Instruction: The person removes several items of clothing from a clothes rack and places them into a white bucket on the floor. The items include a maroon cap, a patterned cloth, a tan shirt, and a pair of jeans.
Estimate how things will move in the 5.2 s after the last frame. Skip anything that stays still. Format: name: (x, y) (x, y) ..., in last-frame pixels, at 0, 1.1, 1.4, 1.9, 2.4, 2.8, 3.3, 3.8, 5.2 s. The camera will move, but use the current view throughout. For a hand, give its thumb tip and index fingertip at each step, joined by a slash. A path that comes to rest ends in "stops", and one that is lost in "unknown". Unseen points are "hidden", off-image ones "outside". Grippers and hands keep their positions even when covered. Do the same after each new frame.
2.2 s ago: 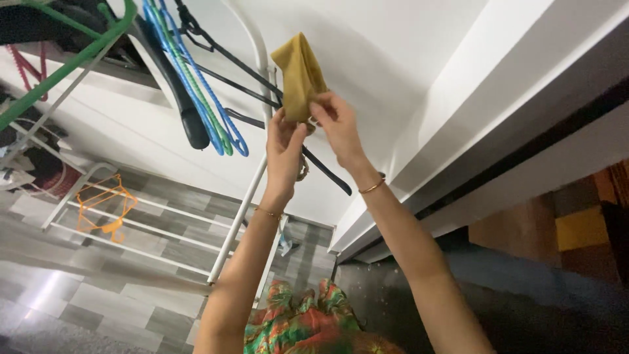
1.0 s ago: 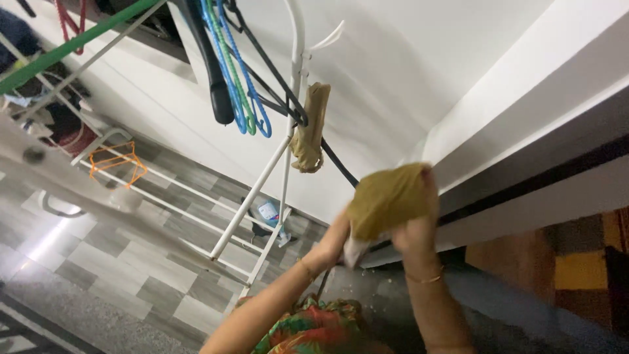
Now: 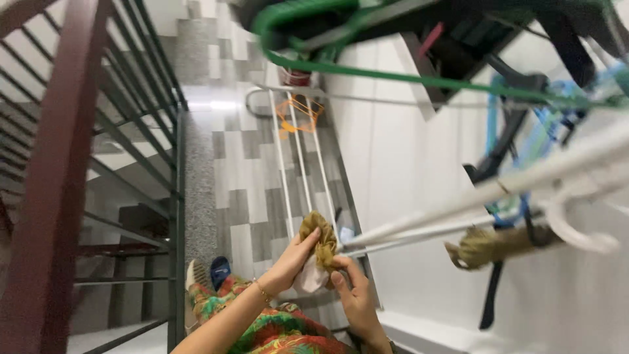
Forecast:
mustard yellow underwear: (318, 246) (240, 142) (243, 138) (269, 120) (309, 118) (302, 88) (275, 45) (279, 9) outside
left hand: (316, 232)/(325, 233) (148, 62)/(150, 50) (160, 49)/(164, 38) (227, 23)/(226, 13) (282, 15)/(285, 6) outside outside outside outside
right hand: (332, 275)/(328, 262) (180, 131)/(180, 119) (190, 107)/(186, 101) (252, 61)/(252, 54) (301, 36)/(295, 41) outside outside outside outside

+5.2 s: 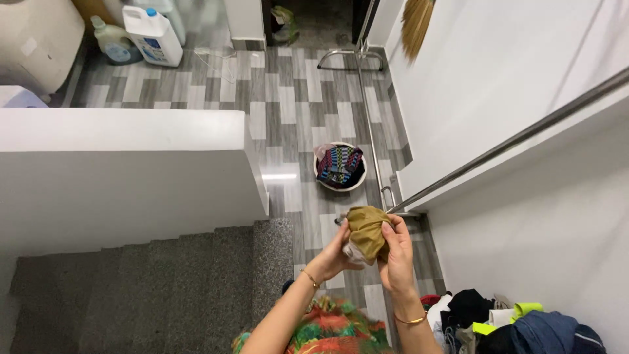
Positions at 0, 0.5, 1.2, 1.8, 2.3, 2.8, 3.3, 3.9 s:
mustard yellow underwear: (367, 232) (363, 203) (335, 178) (332, 175) (323, 167) (323, 167) (323, 167) hidden
left hand: (344, 221)/(367, 227) (337, 157)/(347, 164) (327, 114)/(324, 119) (326, 124)/(320, 126) (324, 131)/(319, 136) (350, 132)/(352, 138) (392, 193)/(392, 199) (445, 324)/(434, 327)
right hand: (385, 226)/(382, 218) (381, 154)/(380, 151) (350, 123)/(352, 120) (345, 127)/(347, 124) (343, 137)/(347, 136) (345, 173)/(343, 173) (370, 222)/(369, 223) outside

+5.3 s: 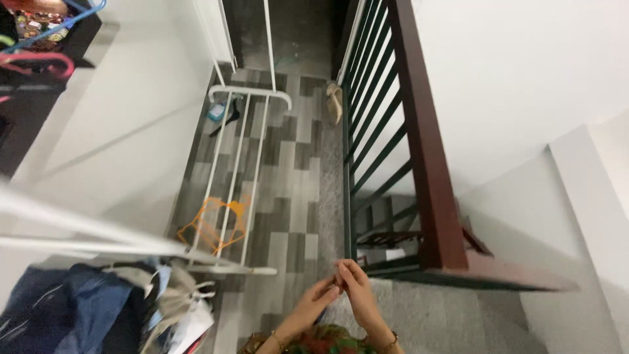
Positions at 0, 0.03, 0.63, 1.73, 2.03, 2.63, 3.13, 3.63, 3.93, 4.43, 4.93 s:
tan khaki underwear: hidden hidden hidden (150, 26) (150, 26) (150, 26) (150, 26) (150, 26) (150, 26) (150, 26) outside
left hand: (334, 289)/(338, 275) (338, 282)/(342, 270) (377, 190)/(383, 198) (345, 133)/(349, 136) (323, 116)/(328, 119) (314, 97)/(319, 102) (331, 63)/(333, 63) (330, 31)/(331, 34) (319, 0)/(314, 2) outside outside
right hand: (343, 264)/(332, 266) (348, 257)/(337, 260) (390, 178)/(379, 180) (376, 97)/(367, 102) (372, 70)/(364, 75) (343, 41)/(336, 45) (361, 27)/(352, 31) (325, 2)/(320, 7) outside outside outside

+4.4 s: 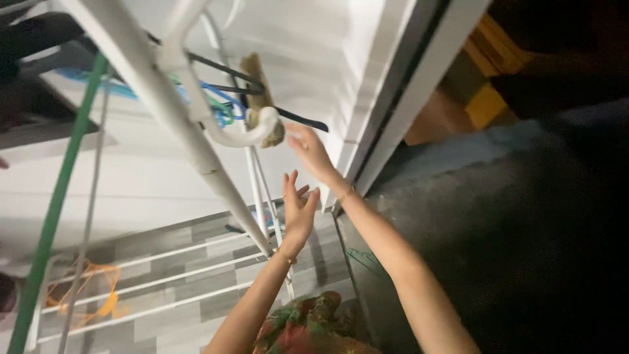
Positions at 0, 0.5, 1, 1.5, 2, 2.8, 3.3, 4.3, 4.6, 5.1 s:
tan khaki underwear: (259, 98) (274, 101) (292, 81) (312, 153) (260, 318) outside outside outside outside outside
left hand: (319, 190)/(296, 172) (320, 156)/(296, 148) (319, 154)/(299, 147) (316, 174)/(311, 173) outside outside outside outside outside outside
right hand: (289, 139)/(286, 127) (278, 75)/(273, 76) (309, 47)/(297, 41) (336, 105)/(316, 106) (310, 315)/(290, 310) outside outside outside outside outside

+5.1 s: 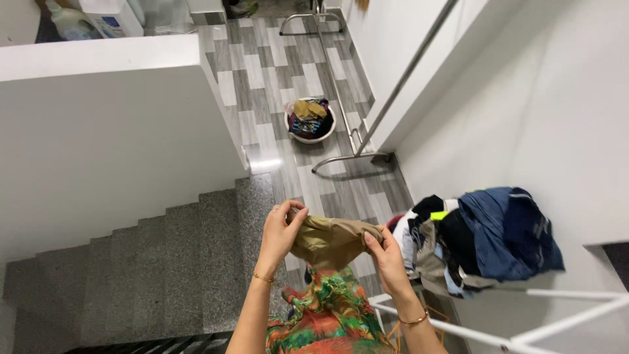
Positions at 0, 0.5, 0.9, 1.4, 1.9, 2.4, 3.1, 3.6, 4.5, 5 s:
tan khaki underwear: (332, 241) (330, 151) (323, 134) (316, 101) (300, 80) (297, 85) (298, 96) stops
left hand: (305, 212)/(303, 212) (303, 147)/(296, 133) (295, 129)/(292, 127) (297, 101)/(293, 100) (283, 72)/(281, 65) (283, 80)/(282, 75) (292, 111)/(294, 100) (295, 113)/(295, 107) (314, 124)/(319, 124) (344, 145)/(350, 148)
right hand: (367, 236)/(364, 233) (353, 143)/(352, 140) (347, 118)/(346, 111) (337, 80)/(336, 77) (318, 73)/(322, 70) (310, 85)/(316, 81) (301, 101)/(303, 95) (308, 106)/(309, 103) (324, 138)/(327, 139) (361, 176)/(369, 176)

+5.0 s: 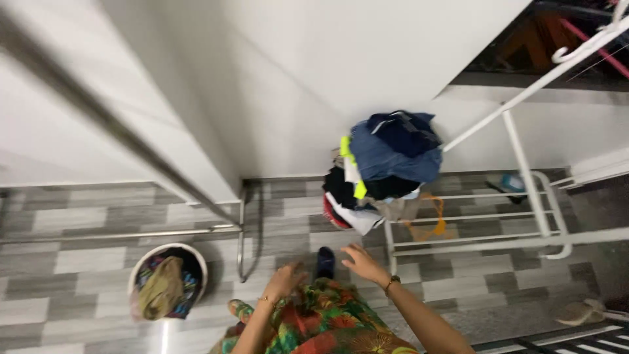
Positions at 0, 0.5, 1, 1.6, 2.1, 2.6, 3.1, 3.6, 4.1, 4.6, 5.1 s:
navy blue underwear: (403, 134) (403, 134) (407, 119) (343, 172) (273, 252) (186, 318) (148, 324) (140, 324) (142, 323) (126, 302) (126, 302)
left hand: (304, 275)/(301, 263) (373, 220)/(370, 213) (386, 172)/(379, 169) (325, 163)/(343, 166) (240, 250)/(263, 246) (146, 348)/(171, 344) (138, 343)/(146, 345) (136, 345)/(142, 347) (134, 338)/(139, 345) (144, 334)/(151, 329) (153, 307)/(161, 299)
right hand: (344, 261)/(341, 248) (404, 158)/(416, 139) (423, 129)/(428, 124) (359, 200)/(354, 180) (289, 245)/(274, 229) (171, 295)/(163, 294) (111, 315)/(102, 319) (115, 313)/(106, 319) (138, 305)/(132, 302) (166, 323)/(163, 321) (235, 294)/(234, 290)

